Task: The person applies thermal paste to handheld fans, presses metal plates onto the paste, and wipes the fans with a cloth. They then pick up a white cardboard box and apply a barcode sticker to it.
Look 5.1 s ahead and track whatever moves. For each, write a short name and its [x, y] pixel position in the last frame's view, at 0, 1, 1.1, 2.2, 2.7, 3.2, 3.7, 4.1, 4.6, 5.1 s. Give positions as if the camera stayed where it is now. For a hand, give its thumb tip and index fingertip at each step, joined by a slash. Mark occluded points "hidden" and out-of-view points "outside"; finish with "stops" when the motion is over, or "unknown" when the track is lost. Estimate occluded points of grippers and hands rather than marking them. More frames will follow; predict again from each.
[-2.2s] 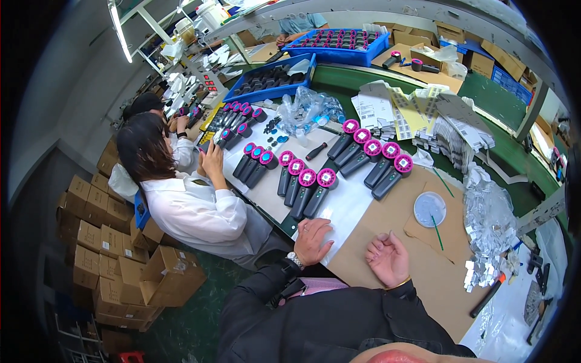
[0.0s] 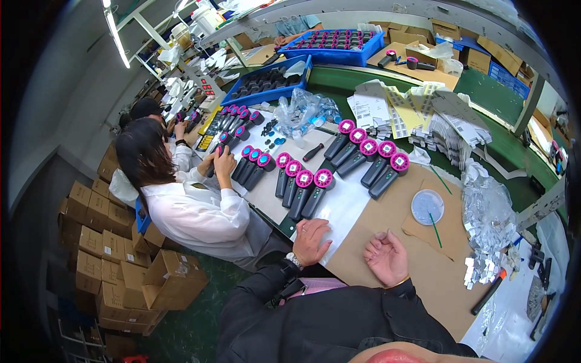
small bunch of white box blanks: [369, 103] [369, 103] [369, 103] [369, 103] [369, 103] [369, 98] [371, 99] [375, 97] [359, 76] [371, 98]
left hand: [329, 242]/[329, 229] [375, 169]/[373, 165] [377, 159]/[375, 155] [368, 110]/[349, 104] [382, 116]/[351, 101] [390, 114]/[355, 101] [385, 115]/[350, 98] [386, 117]/[354, 94] [371, 95]/[337, 77] [380, 119]/[354, 95]
right hand: [390, 230]/[382, 238] [387, 231]/[382, 245] [387, 231]/[383, 244] [400, 231]/[392, 241] stops

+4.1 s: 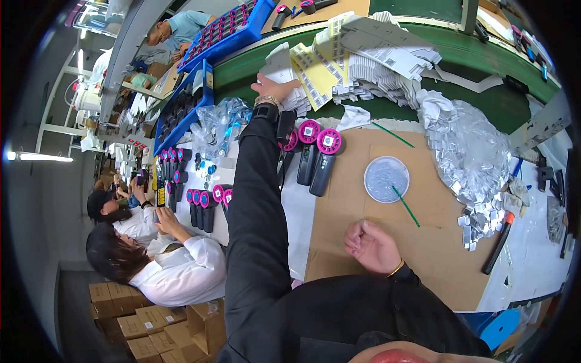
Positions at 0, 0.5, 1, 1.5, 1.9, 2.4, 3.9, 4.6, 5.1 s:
stack of flat white box blanks: [389, 45] [389, 45] [389, 45] [389, 45] [389, 45] [388, 46] [282, 166] [328, 242] [298, 233]
small bunch of white box blanks: [278, 69] [247, 59] [276, 72] [275, 83] stops
left hand: [301, 84]/[258, 77] [269, 71]/[229, 72] [296, 88]/[258, 78] [317, 97]/[311, 70] [322, 71]/[317, 67] [372, 35]/[352, 49] [273, 194]/[261, 175] [306, 246]/[282, 226] [287, 249]/[271, 229]

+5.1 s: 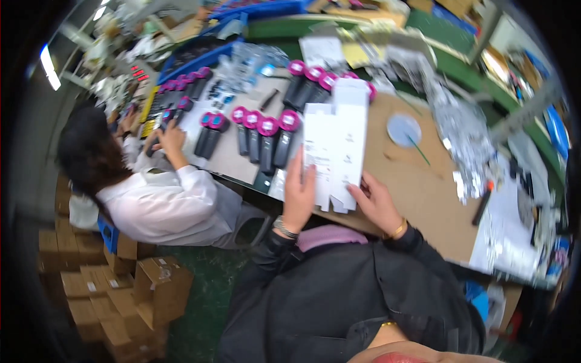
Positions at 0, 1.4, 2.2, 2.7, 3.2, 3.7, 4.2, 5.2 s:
stack of flat white box blanks: [336, 150] [352, 181] stops
single flat white box: [336, 150] [352, 181] stops
yellow barcode sticker strip: [354, 54] [354, 54] [350, 42] [337, 31] [373, 140] [364, 165] [331, 216] [346, 235]
left hand: [316, 169]/[304, 147] [323, 141]/[323, 130] [355, 64]/[349, 59] [349, 41]/[347, 43] [351, 182]/[360, 169] [347, 187]/[339, 168] [316, 220]/[313, 205] [330, 223]/[340, 218]
right hand: [353, 186]/[353, 174] [368, 162]/[364, 164] [371, 162]/[361, 166] [380, 158]/[366, 163] [391, 154]/[368, 143] [368, 188]/[362, 176] [360, 218]/[358, 210] [372, 239]/[374, 230]

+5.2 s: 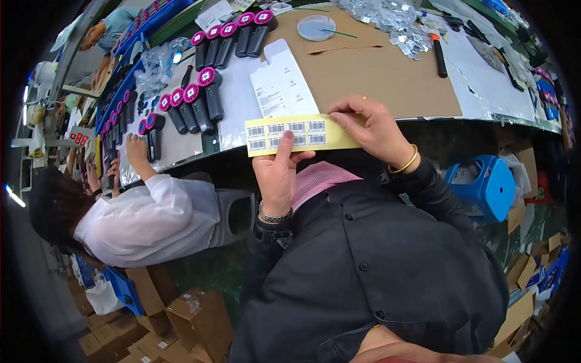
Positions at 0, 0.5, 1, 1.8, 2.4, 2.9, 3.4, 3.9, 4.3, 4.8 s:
yellow barcode sticker strip: [302, 133] [359, 129] [334, 141] [323, 143] [312, 145] [291, 116] [313, 136] [312, 124] [311, 128] [309, 118]
left hand: [280, 131]/[289, 123] [336, 135]/[336, 132] [292, 130]/[293, 135] [308, 132]/[306, 136] [309, 132]/[316, 133] [257, 116]/[254, 106] [301, 129]/[300, 124] [304, 131]/[307, 129] [304, 130]/[299, 114] [303, 130]/[302, 115]
right hand: [333, 122]/[330, 114] [347, 116]/[348, 98] [351, 129]/[347, 124] [335, 137]/[332, 120] [332, 138]/[326, 116] [321, 129]/[314, 120] [324, 129]/[319, 117] [324, 133]/[316, 119] [322, 136]/[317, 123] [324, 131]/[322, 121]

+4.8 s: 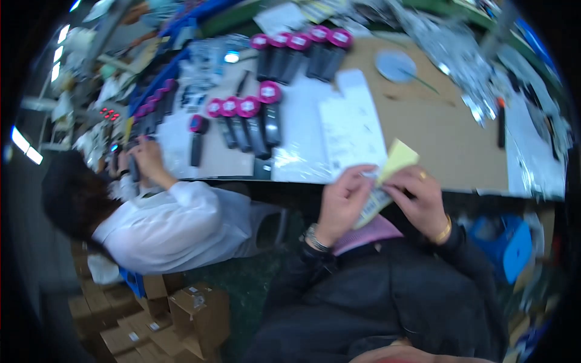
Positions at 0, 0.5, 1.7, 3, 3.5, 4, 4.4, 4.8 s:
yellow barcode sticker strip: [383, 183] [380, 182] [365, 205] [363, 205] [363, 205] [362, 206] stops
left hand: [368, 185]/[369, 168] [368, 181]/[369, 163] [351, 189]/[349, 178] [344, 187]/[341, 178] [343, 186]/[341, 177] unknown
right hand: [389, 192]/[390, 183] [385, 188]/[385, 182] [361, 160]/[364, 155] [356, 163]/[359, 160] unknown

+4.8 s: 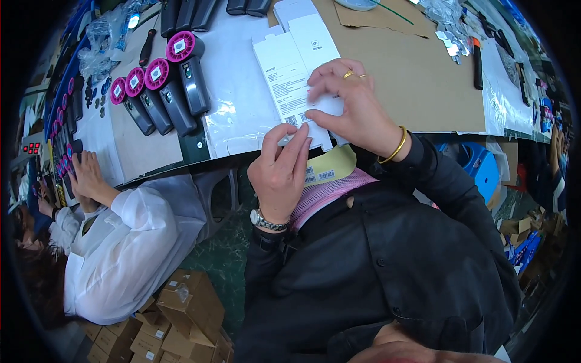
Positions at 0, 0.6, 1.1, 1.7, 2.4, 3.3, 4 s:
single flat white box: [298, 76] [298, 76] [302, 74] [274, 94] [267, 103] [259, 97] [261, 96]
yellow barcode sticker strip: [329, 166] [334, 168] [330, 165] [324, 181] [301, 173] stops
small barcode sticker: [306, 118] [307, 113] [306, 112] [296, 145] [268, 136] [261, 138] [263, 134]
green applicator stick: [393, 12] [393, 12] [393, 12] [393, 12] [393, 12] [401, 16] outside
left hand: [307, 142]/[305, 126] [293, 135]/[279, 119] [296, 136]/[278, 117] [286, 149]/[276, 133] [250, 136]/[260, 132] [242, 140]/[251, 142] [242, 136]/[251, 136]
right hand: [316, 114]/[317, 102] [325, 95]/[331, 56] [345, 107]/[349, 75] [349, 123]/[338, 90] [332, 76]/[333, 75] [344, 5]/outside [346, 61]/[346, 57]

